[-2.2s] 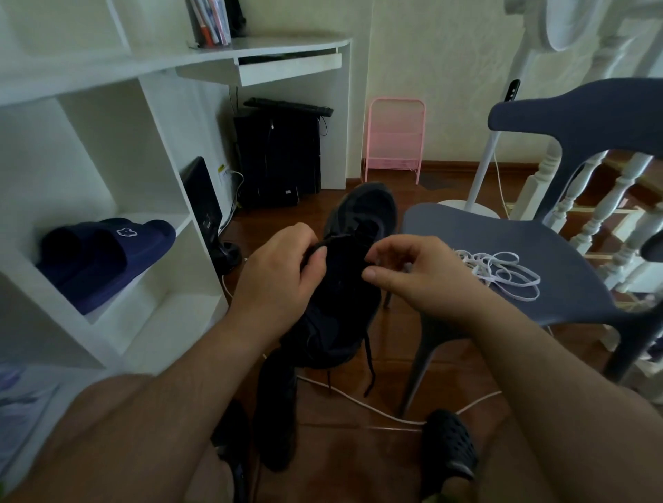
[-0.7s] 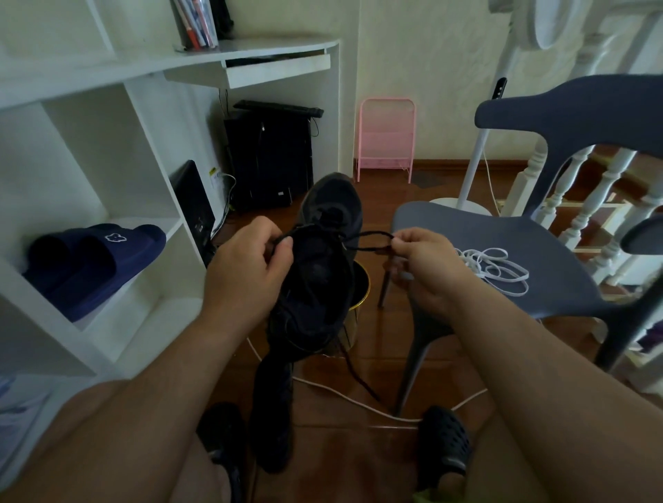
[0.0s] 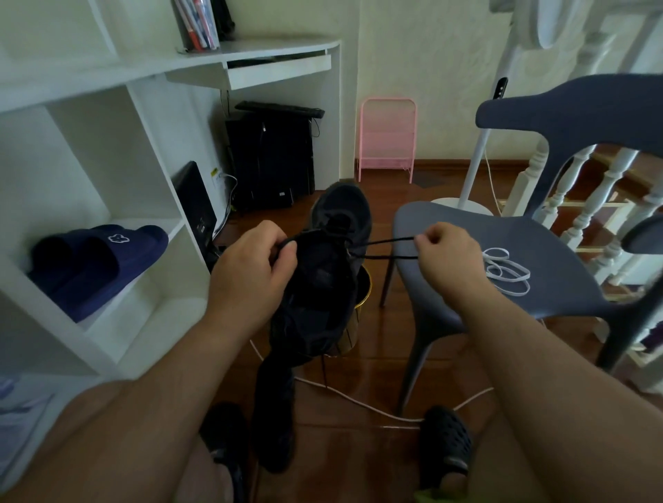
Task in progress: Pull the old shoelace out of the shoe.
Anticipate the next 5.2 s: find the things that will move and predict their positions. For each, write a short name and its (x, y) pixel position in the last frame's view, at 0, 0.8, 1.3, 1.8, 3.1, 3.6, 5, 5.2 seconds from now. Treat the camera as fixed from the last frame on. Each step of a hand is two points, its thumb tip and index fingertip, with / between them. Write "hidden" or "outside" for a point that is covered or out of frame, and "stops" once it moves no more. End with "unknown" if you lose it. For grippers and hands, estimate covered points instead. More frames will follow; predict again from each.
black sneaker: (321, 275) (320, 275) (325, 281) (325, 283) (333, 297) (329, 294) (338, 283) (341, 292)
black shoelace: (381, 249) (392, 258) (373, 255) (347, 243) (333, 253) (339, 249) (381, 266) (380, 260)
left hand: (290, 242)/(283, 252) (290, 243)/(283, 253) (299, 246)/(290, 257) (300, 248)/(292, 259) (317, 258)/(305, 272) (313, 255)/(302, 269) (308, 250)/(298, 265) (314, 259)/(304, 272)
right hand: (418, 236)/(419, 251) (428, 264)/(411, 264) (389, 248)/(381, 247) (355, 244)/(350, 235) (337, 256)/(341, 260) (342, 254)/(344, 238) (394, 236)/(398, 249) (382, 255)/(382, 249)

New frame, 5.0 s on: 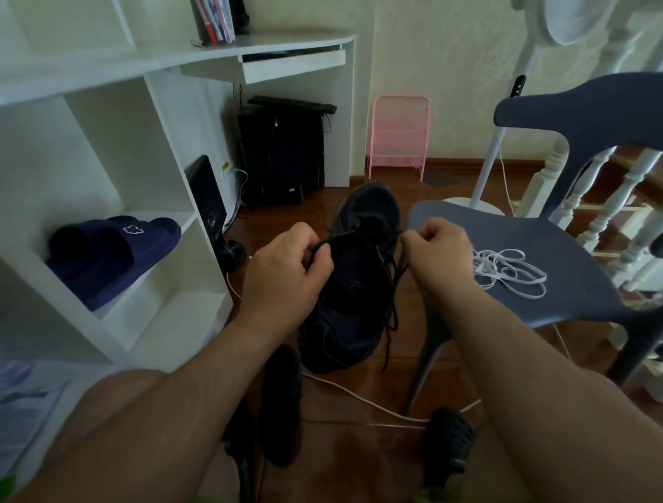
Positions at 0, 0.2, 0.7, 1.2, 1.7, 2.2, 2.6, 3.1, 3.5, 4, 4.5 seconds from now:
black sneaker: (354, 280) (356, 290) (346, 292) (354, 288) (345, 282) (349, 272) (346, 298) (353, 280) (346, 295) (349, 292) (357, 280)
black shoelace: (397, 264) (395, 259) (353, 255) (377, 260) (358, 250) (347, 223) (338, 256) (320, 246) (337, 259) (329, 261) (310, 276)
left hand: (324, 246)/(314, 261) (330, 255)/(320, 268) (331, 255)/(320, 268) (327, 249)/(315, 265) (315, 241)/(308, 258) (310, 247)/(307, 245) (343, 259)/(339, 244) (307, 250)/(313, 266) (342, 255)/(347, 259) (347, 256)/(345, 259) (311, 268)/(308, 281)
right hand: (410, 234)/(415, 248) (397, 253)/(398, 247) (354, 255)/(353, 254) (381, 261)/(392, 265) (362, 249)/(383, 265) (380, 234)/(382, 257) (356, 255)/(371, 277) (378, 239)/(387, 260) (354, 255)/(365, 270) (364, 250)/(373, 267) (382, 239)/(389, 256)

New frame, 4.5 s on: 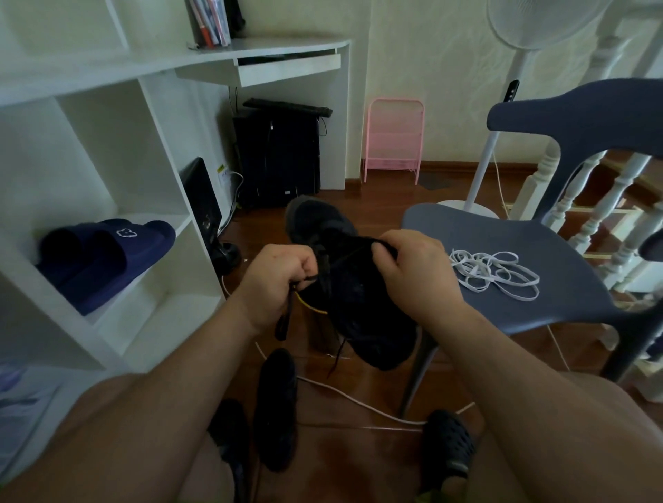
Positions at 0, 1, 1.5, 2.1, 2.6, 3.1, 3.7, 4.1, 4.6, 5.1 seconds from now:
black sneaker: (352, 283) (358, 278) (346, 291) (331, 295) (350, 280) (345, 283) (332, 295) (345, 285) (338, 293) (353, 281)
black shoelace: (306, 280) (291, 291) (328, 259) (323, 257) (324, 264) (308, 248) (301, 261) (263, 251) (338, 263) (294, 286)
left hand: (306, 272)/(303, 284) (290, 276)/(271, 288) (340, 258)/(338, 247) (323, 256)/(325, 248) (320, 263)/(332, 260) (294, 243)/(312, 253) (338, 252)/(328, 272) (203, 229)/(205, 232) (343, 264)/(335, 260) (307, 279)/(290, 288)
right hand: (377, 242)/(384, 260) (387, 240)/(392, 259) (359, 250)/(367, 263) (338, 269)/(347, 275) (369, 250)/(381, 269) (373, 243)/(388, 269) (343, 263)/(357, 280) (368, 251)/(378, 273) (351, 260)/(367, 278) (385, 237)/(397, 264)

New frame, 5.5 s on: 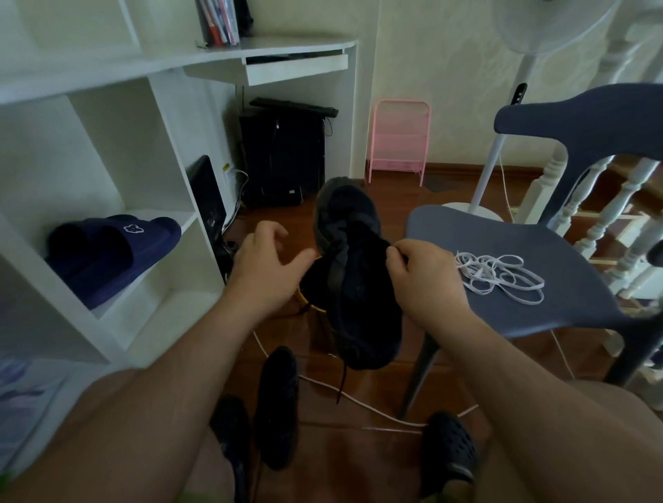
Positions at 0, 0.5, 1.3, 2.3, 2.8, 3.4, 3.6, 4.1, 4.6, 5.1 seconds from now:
black sneaker: (355, 274) (345, 279) (345, 305) (340, 311) (325, 296) (335, 317) (339, 316) (337, 308) (332, 305) (333, 311)
black shoelace: (310, 290) (293, 320) (383, 264) (335, 261) (387, 266) (337, 262) (341, 260) (375, 259) (379, 273) (339, 258)
left hand: (313, 252)/(289, 241) (311, 247)/(313, 245) (320, 256)/(320, 267) (324, 259)/(325, 271) (297, 249)/(299, 262) (324, 262)/(323, 276) (328, 264)/(326, 278) (312, 259)/(313, 272) (306, 255)/(309, 267) (316, 260)/(316, 273)
right hand: (394, 247)/(405, 274) (386, 258)/(393, 278) (401, 261)/(396, 247) (334, 264)/(336, 261) (431, 271)/(433, 275) (335, 266)/(343, 258) (342, 261)/(352, 263) (383, 258)/(375, 240) (384, 246)/(384, 248) (338, 272)/(342, 254)

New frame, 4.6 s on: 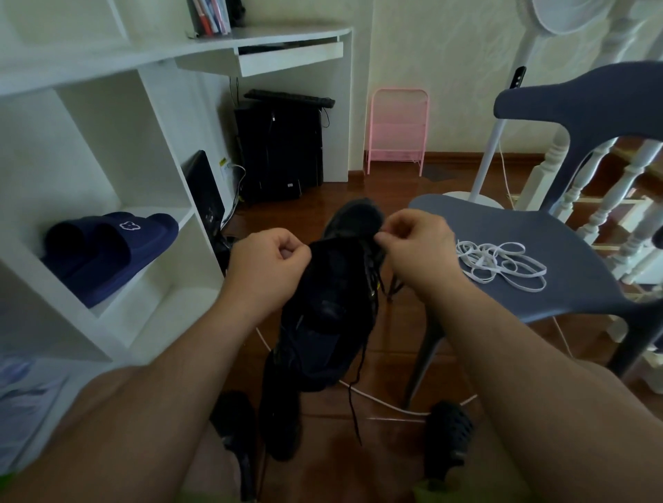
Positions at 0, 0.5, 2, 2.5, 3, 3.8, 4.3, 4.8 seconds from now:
black sneaker: (331, 298) (333, 303) (331, 309) (310, 285) (340, 284) (354, 277) (384, 294) (362, 286)
black shoelace: (378, 264) (338, 250) (338, 256) (402, 302) (380, 354) (319, 236) (242, 224) (322, 255)
left hand: (304, 247)/(307, 259) (314, 252)/(314, 265) (317, 257)/(319, 270) (282, 245)/(285, 258) (311, 245)/(312, 261) (306, 234)/(321, 236) (146, 220)/(146, 209) (337, 252)/(320, 249)
right hand: (383, 237)/(383, 238) (336, 264)/(340, 245) (338, 259)/(346, 250) (403, 255)/(388, 270) (360, 263)/(380, 269) (378, 237)/(388, 255) (406, 257)/(409, 270) (386, 249)/(397, 266)

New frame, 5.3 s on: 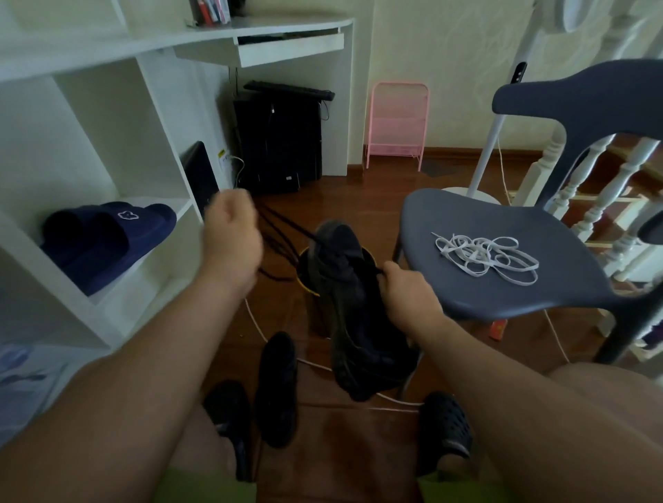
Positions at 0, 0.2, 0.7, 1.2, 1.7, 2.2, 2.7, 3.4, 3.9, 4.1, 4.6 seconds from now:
black sneaker: (356, 308) (366, 314) (351, 300) (356, 305) (356, 305) (362, 308) (340, 289) (348, 305) (351, 287) (360, 289) (355, 313)
black shoelace: (278, 233) (278, 236) (306, 317) (306, 325) (295, 300) (301, 242) (297, 297) (297, 306) (285, 316) (275, 315) (290, 304)
left hand: (241, 196)/(251, 212) (253, 206)/(265, 214) (338, 271)/(305, 257) (344, 292)/(318, 301) (318, 240)/(298, 270) (282, 215)/(279, 251) (317, 251)/(305, 254) (330, 259)/(323, 279) (312, 274)/(288, 292) (308, 263)/(292, 281) (321, 242)/(323, 253)
right hand: (378, 271)/(386, 282) (377, 277)/(385, 288) (367, 266)/(377, 280) (371, 266)/(380, 281) (371, 264)/(380, 275) (386, 269)/(389, 284) (364, 254)/(374, 273) (353, 259)/(357, 258) (369, 244)/(372, 248) (379, 245)/(380, 249) (376, 270)/(382, 278)

